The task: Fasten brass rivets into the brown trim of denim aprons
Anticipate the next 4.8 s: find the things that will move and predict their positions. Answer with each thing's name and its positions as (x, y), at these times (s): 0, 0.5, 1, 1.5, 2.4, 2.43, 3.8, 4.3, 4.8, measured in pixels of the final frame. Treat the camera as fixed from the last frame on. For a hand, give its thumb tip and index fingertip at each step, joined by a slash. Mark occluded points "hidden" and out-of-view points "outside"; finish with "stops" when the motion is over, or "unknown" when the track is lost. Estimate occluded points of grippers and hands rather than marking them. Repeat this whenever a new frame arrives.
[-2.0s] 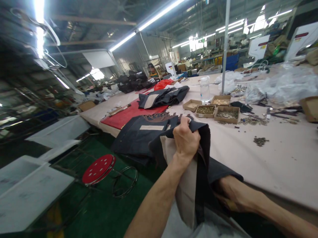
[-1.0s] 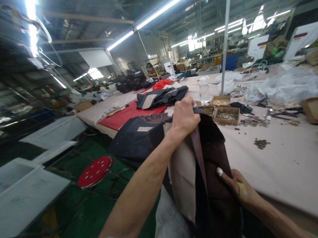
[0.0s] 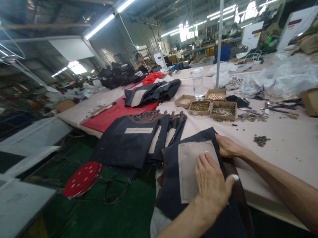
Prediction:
dark denim apron with brown trim and beige pocket: (201, 182) (203, 178) (208, 182) (206, 191) (207, 190) (208, 190) (208, 194) (204, 190) (197, 186)
left hand: (231, 175)/(210, 154) (200, 175)/(206, 170) (172, 156)/(172, 144) (191, 132)/(199, 129) (201, 154)/(202, 158) (201, 154)/(203, 156) (215, 158)/(211, 158) (217, 156)/(209, 153) (212, 154)/(208, 154)
right hand: (217, 151)/(208, 138) (217, 143)/(219, 140) (218, 148)/(223, 148) (238, 174)/(248, 178) (224, 157)/(218, 153) (224, 158)/(218, 154) (223, 158)/(224, 159) (224, 158)/(220, 156) (263, 145)/(264, 144)

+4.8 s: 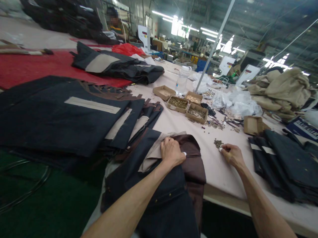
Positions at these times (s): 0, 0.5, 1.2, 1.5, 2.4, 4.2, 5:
dark denim apron with brown trim and beige pocket: (161, 185) (163, 186) (163, 196) (163, 194) (159, 190) (163, 191) (168, 185)
left hand: (183, 153)/(179, 152) (183, 155)/(179, 153) (182, 159)/(179, 155) (184, 158)/(180, 155) (180, 157)/(178, 154) (180, 159)/(179, 156) (179, 151)/(180, 151)
right hand: (221, 150)/(221, 149) (221, 151)/(222, 153) (191, 160)/(192, 160) (191, 161)/(191, 161) (191, 155)/(190, 153) unknown

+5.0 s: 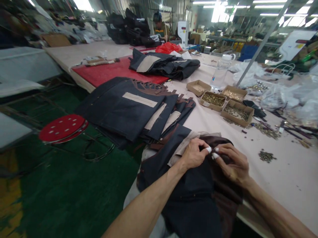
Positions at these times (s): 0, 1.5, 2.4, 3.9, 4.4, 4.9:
dark denim apron with brown trim and beige pocket: (194, 182) (193, 183) (195, 187) (199, 191) (196, 194) (194, 196)
small brass buckle: hidden (213, 153) (214, 154) (217, 158) hidden hidden
left hand: (209, 150)/(210, 151) (207, 153)/(210, 151) (210, 153)/(211, 154) (215, 157)/(214, 159) unknown

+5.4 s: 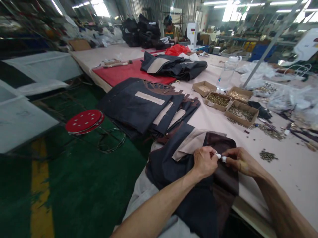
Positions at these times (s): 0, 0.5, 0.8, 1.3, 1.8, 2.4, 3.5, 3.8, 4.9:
small brass buckle: hidden hidden (223, 158) (223, 159) (223, 159) (220, 156) hidden hidden (215, 148)
left hand: (217, 156)/(217, 155) (218, 158)/(218, 157) (217, 157)/(216, 155) (217, 156)/(217, 156) (217, 155)/(216, 155) (217, 157)/(216, 156) (217, 157)/(217, 153) (216, 157)/(218, 152) (213, 148)/(209, 146)
right hand: (224, 160)/(223, 161) (224, 161)/(221, 161) (228, 162)/(224, 164) (231, 164)/(225, 165) (227, 160)/(224, 163) (225, 157)/(225, 154) (222, 157)/(227, 159) (223, 158)/(224, 158) (217, 153)/(216, 150)

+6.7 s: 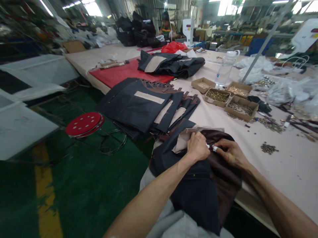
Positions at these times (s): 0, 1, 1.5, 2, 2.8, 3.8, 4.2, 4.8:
dark denim apron with brown trim and beige pocket: (196, 172) (190, 165) (188, 164) (191, 168) (190, 170) (189, 168) (192, 167) (194, 171)
left hand: (205, 147)/(206, 144) (207, 142)/(203, 138) (204, 141)/(203, 138) (204, 146)/(204, 141) (205, 147)/(203, 142) (204, 147)/(202, 143) (199, 147)/(202, 143) (195, 160)/(196, 147)
right hand: (216, 149)/(214, 148) (236, 150)/(234, 146) (269, 149)/(269, 149) (270, 154)/(272, 155) (211, 150)/(209, 149) (210, 148)/(212, 149) (211, 147)/(213, 146) (221, 139)/(218, 131)

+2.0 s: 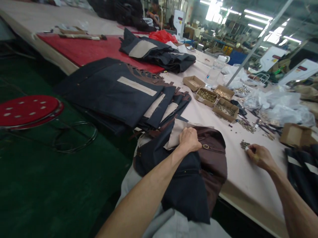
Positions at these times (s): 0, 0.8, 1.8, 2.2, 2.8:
left hand: (198, 144)/(197, 139) (198, 145)/(196, 140) (198, 145)/(195, 142) (193, 145)/(196, 141) (190, 158)/(191, 145)
right hand: (248, 151)/(248, 152) (204, 148)/(202, 147) (203, 146)/(204, 147) (202, 145)/(204, 144) (213, 138)/(210, 130)

